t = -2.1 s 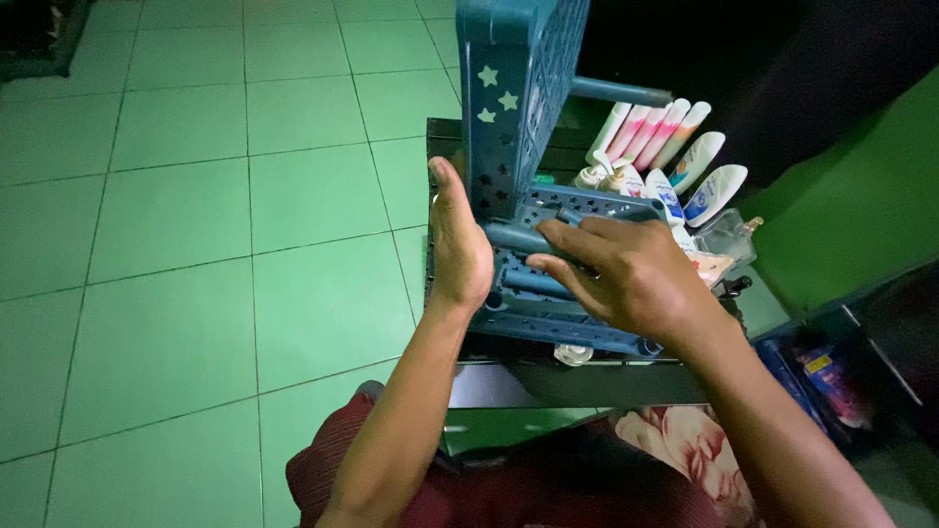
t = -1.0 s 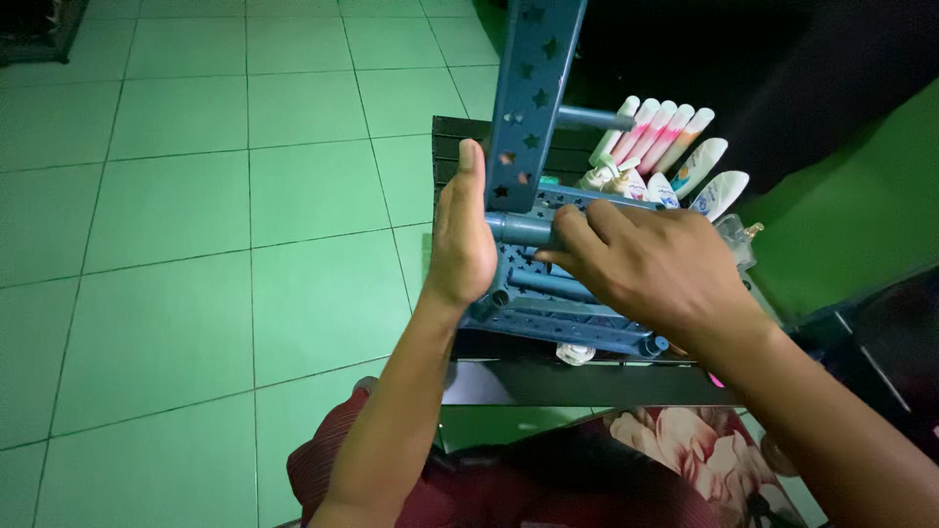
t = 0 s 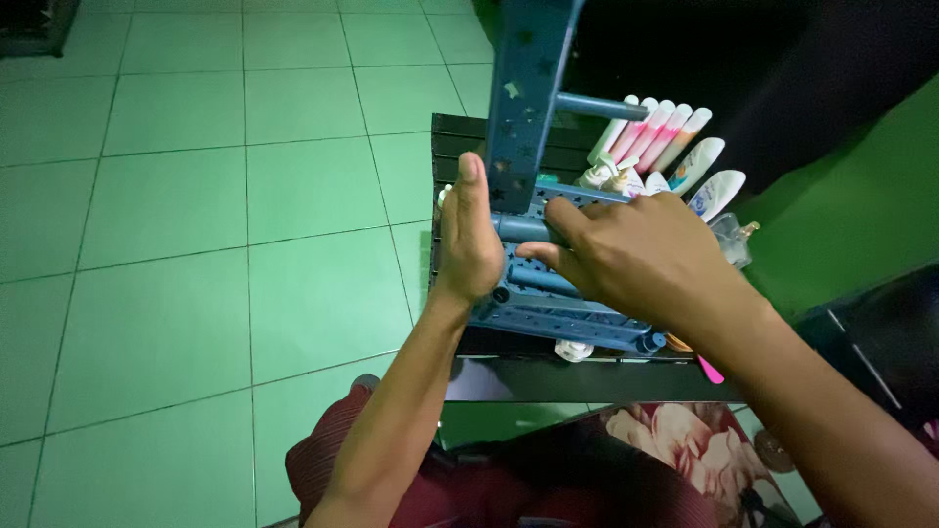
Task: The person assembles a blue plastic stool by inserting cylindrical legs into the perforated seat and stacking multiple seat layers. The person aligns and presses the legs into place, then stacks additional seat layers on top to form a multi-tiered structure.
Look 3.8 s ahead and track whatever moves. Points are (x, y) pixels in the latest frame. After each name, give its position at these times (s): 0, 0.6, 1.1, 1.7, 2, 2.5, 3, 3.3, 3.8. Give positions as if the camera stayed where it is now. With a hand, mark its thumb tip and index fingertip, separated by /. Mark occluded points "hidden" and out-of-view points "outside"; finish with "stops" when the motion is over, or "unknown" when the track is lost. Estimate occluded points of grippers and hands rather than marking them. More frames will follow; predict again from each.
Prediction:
blue perforated plastic tray: (528, 91) (464, 76) (431, 88) (455, 97) (452, 91) (470, 101) (550, 118) (599, 127) (584, 186)
blue cylindrical leg: (537, 230) (530, 195) (386, 183) (360, 201) (359, 206) (375, 207) (506, 273) (569, 289) (697, 287)
blue cylindrical leg: hidden (613, 228) (613, 228) (615, 232) (648, 205) (713, 252) (643, 287) (656, 268) hidden
left hand: (464, 170)/(499, 215) (397, 139)/(451, 108) (323, 149)/(364, 125) (329, 164)/(375, 147) (323, 161)/(370, 145) (337, 170)/(385, 154) (426, 200)/(501, 175) (478, 220)/(535, 205) (411, 167)/(522, 187)
right hand: (526, 259)/(576, 230) (830, 170)/(767, 177) (642, 247)/(645, 231) (634, 258)/(637, 245) (670, 242)/(677, 224) (748, 211)/(731, 191) (650, 206)/(619, 190) (658, 211)/(645, 200) (669, 216)/(656, 218)

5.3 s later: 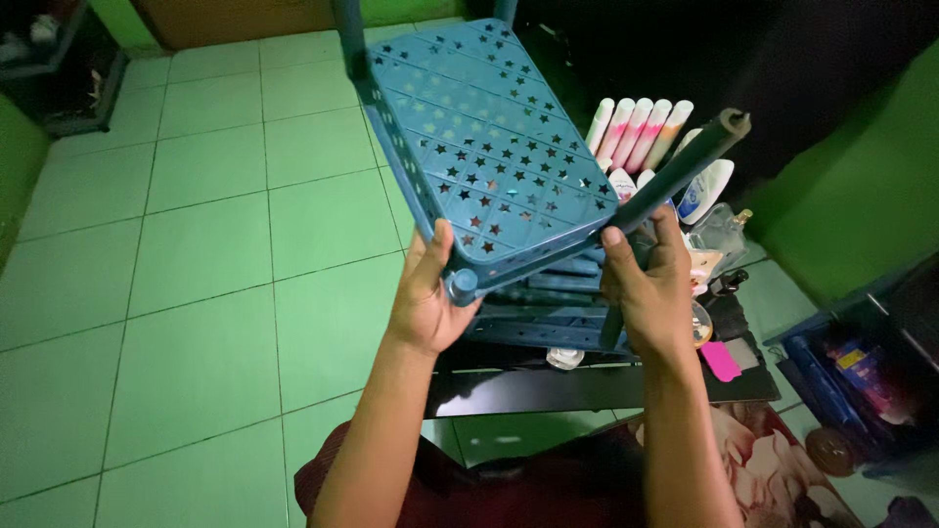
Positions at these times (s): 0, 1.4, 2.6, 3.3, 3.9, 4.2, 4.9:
blue perforated plastic tray: (487, 147) (407, 121) (471, 132) (468, 132) (481, 127) (506, 128) (513, 98)
blue cylindrical leg: (678, 169) (560, 135) (550, 191) (544, 180) (533, 179) (545, 190) hidden
blue cylindrical leg: (613, 315) (516, 259) (494, 268) (492, 265) (492, 261) (506, 268) hidden
left hand: (439, 223)/(468, 181) (419, 209)/(440, 175) (416, 211)/(472, 186) (425, 208)/(472, 192) (439, 208)/(465, 199) (455, 223)/(480, 202) (514, 237)/(501, 213)
right hand: (608, 231)/(620, 212) (513, 283)/(514, 236) (512, 292)/(506, 246) (500, 297)/(506, 256) (492, 286)/(529, 260) (507, 291)/(537, 262) (503, 219)/(542, 147)

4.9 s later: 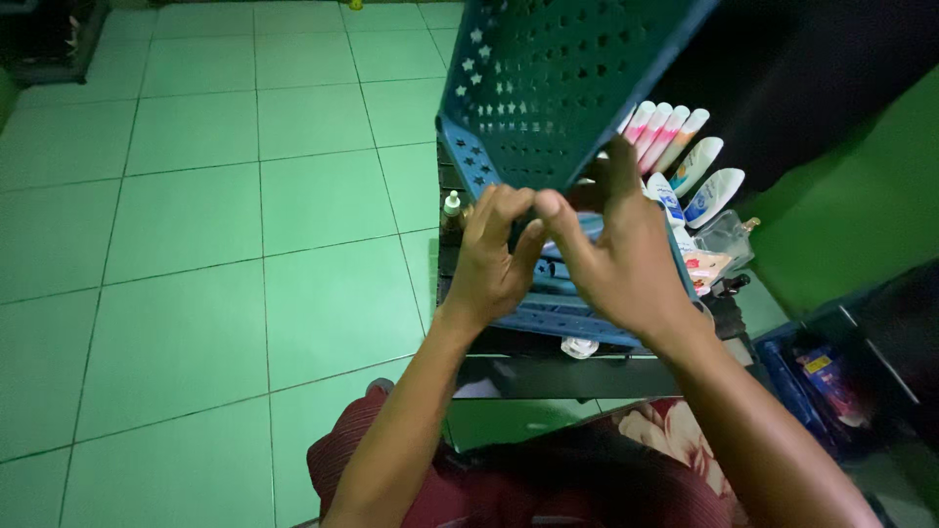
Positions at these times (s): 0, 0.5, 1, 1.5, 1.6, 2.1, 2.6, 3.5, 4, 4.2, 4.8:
blue perforated plastic tray: (565, 81) (643, 81) (663, 104) (611, 120) (627, 121) (653, 157) (662, 167) (654, 179) (656, 178) (642, 175) (639, 174)
blue cylindrical leg: hidden hidden hidden (464, 236) (471, 239) (503, 265) (523, 263) (515, 269) (513, 269) (501, 265) (499, 259)
left hand: (547, 223)/(536, 198) (486, 188)/(430, 141) (468, 176)/(483, 131) (432, 168)/(459, 129) (440, 166)/(469, 133) (498, 186)/(516, 154) (516, 223)/(524, 163) (517, 223)/(527, 178) (499, 216)/(514, 179) (469, 200)/(466, 198) (488, 248)/(471, 244)
right hand: (546, 203)/(589, 133) (625, 157)/(657, 129) (622, 192)/(632, 154) (851, 229)/(842, 213) (838, 242)/(807, 213) (843, 246)/(794, 217) (838, 239)/(794, 224) (813, 250)/(768, 233) (816, 255)/(771, 239) stops

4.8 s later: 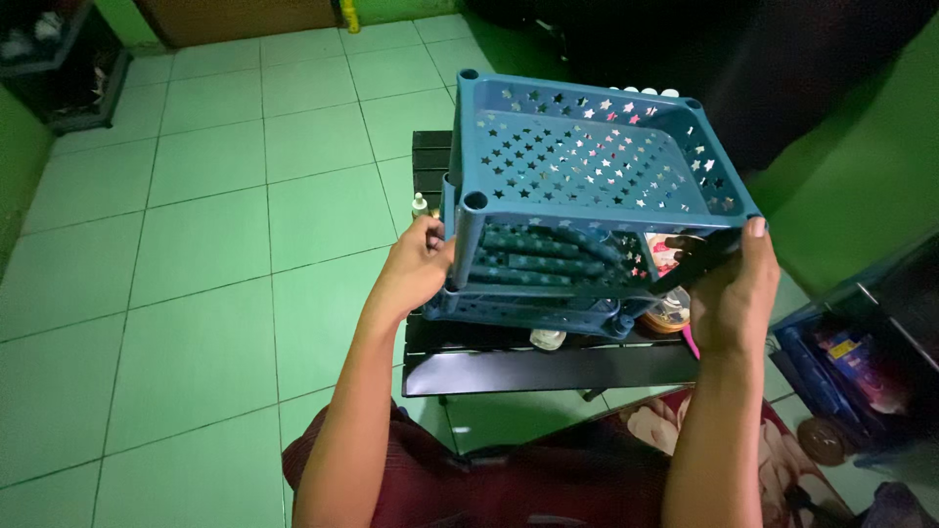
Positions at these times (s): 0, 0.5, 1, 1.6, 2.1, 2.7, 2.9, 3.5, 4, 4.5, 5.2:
blue perforated plastic tray: (594, 155) (594, 158) (616, 136) (727, 58) (760, 58) (752, 70) (748, 70) (724, 56) (706, 90) (694, 84) (692, 83)
blue cylindrical leg: hidden hidden (471, 122) outside outside (605, 3) (603, 3) (588, 4) (544, 31) (531, 24) (534, 28)
blue cylindrical leg: (467, 248) (465, 254) (476, 225) (552, 106) (582, 139) (597, 166) (598, 157) (605, 148) (554, 192) (546, 185) (543, 179)
teal bottle with white cap: hidden hidden hidden (499, 181) (499, 181) (499, 171) (501, 169) (400, 109) (362, 180) (367, 221) (420, 225)
left hand: (460, 239)/(447, 237) (466, 236)/(449, 222) (461, 234)/(450, 220) (470, 138)/(449, 126) (504, 177)/(502, 162) (500, 190)/(505, 174) (498, 189)/(503, 172) (395, 101)/(416, 94) (350, 201)/(367, 160) (386, 229)/(386, 219) (429, 236)/(421, 216)
right hand: (761, 223)/(721, 206) (770, 217)/(724, 207) (806, 218)/(752, 205) (880, 194)/(820, 163) (885, 192)/(831, 168) (838, 221)/(817, 194) (832, 225)/(812, 200) (819, 233)/(795, 212) (827, 254)/(801, 237) (824, 235)/(792, 210) (820, 234)/(785, 205)

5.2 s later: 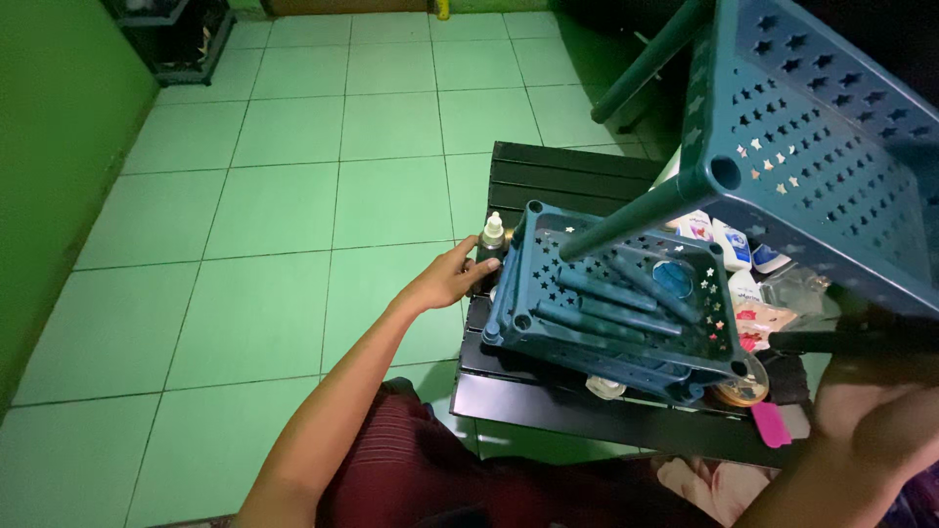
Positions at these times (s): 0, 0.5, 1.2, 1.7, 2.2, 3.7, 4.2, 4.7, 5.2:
blue perforated plastic tray: (829, 150) (824, 161) (851, 166) (869, 182) (882, 183) outside outside (716, 9) (685, 28)
blue cylindrical leg: (650, 62) (640, 67) (659, 66) (679, 70) (693, 70) hidden hidden hidden hidden
blue cylindrical leg: (628, 223) (618, 226) (621, 207) (630, 214) (642, 215) (729, 32) (558, 46) (543, 65) (530, 87)
blue perforated tray with round sticker: (624, 290) (624, 290) (624, 290) (628, 290) (633, 294) (564, 112) (556, 136) (565, 172) (572, 182)
left hand: (497, 264)/(490, 238) (498, 272)/(489, 246) (515, 283)/(497, 299) (537, 291)/(517, 292) (531, 286)/(516, 294) (460, 110)/(450, 123) (477, 138)/(470, 151) (492, 173)/(488, 182) (497, 189)/(493, 197)
right hand: outside/(922, 309) outside/(924, 303) outside outside outside outside (938, 89)/(892, 68) (882, 99)/(834, 84) (851, 105)/(803, 91)

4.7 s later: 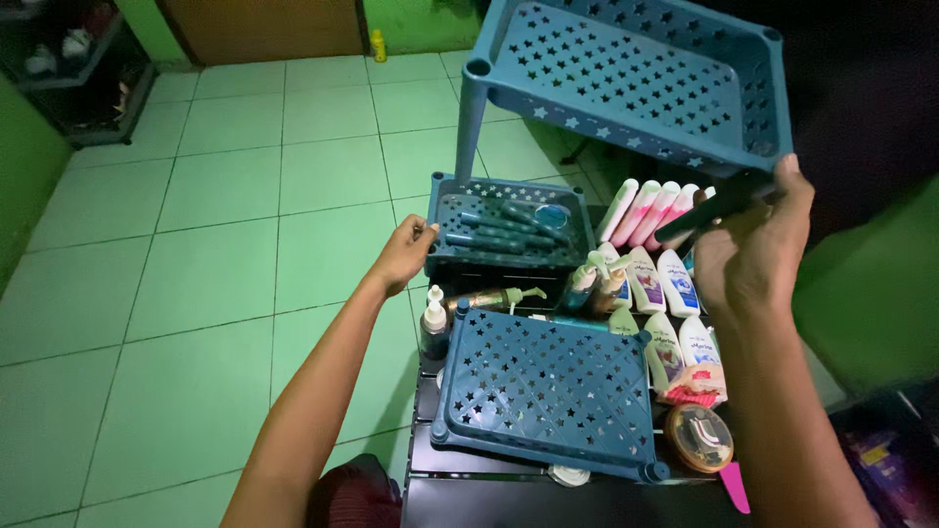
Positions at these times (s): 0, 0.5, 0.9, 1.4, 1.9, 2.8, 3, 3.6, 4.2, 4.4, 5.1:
blue perforated plastic tray: (631, 76) (605, 94) (586, 89) (550, 111) (442, 97) (419, 108) (428, 113) (433, 120) (481, 140) (526, 148) (540, 163)
blue cylindrical leg: (469, 132) (459, 154) (440, 165) (416, 215) (358, 218) (336, 235) (339, 240) (343, 249) (380, 248) (417, 240) (443, 234)
blue perforated tray with round sticker: (509, 224) (517, 233) (521, 242) stops
pair of copper and teal pump bottles: (594, 286) (594, 286) (594, 286) (594, 286) (594, 286) (588, 282) (624, 292) (613, 308) (599, 313) stops
left hand: (436, 228)/(433, 237) (443, 243)/(440, 250) (395, 182)/(407, 204) (423, 134)/(467, 143) (336, 144)/(362, 135) (310, 161)/(333, 147) (314, 165)/(337, 152) (324, 180)/(347, 158) (379, 181)/(399, 174) (428, 171)/(451, 172) (458, 176)/(471, 185)
right hand: (796, 162)/(750, 145) (769, 168)/(723, 150) (754, 163)/(725, 145) (735, 171)/(702, 153) (635, 295)/(659, 258) (568, 286)/(570, 263) (555, 296)/(551, 275) (534, 308)/(532, 289) (610, 272)/(610, 240) (619, 256)/(640, 217) (616, 248)/(629, 225)

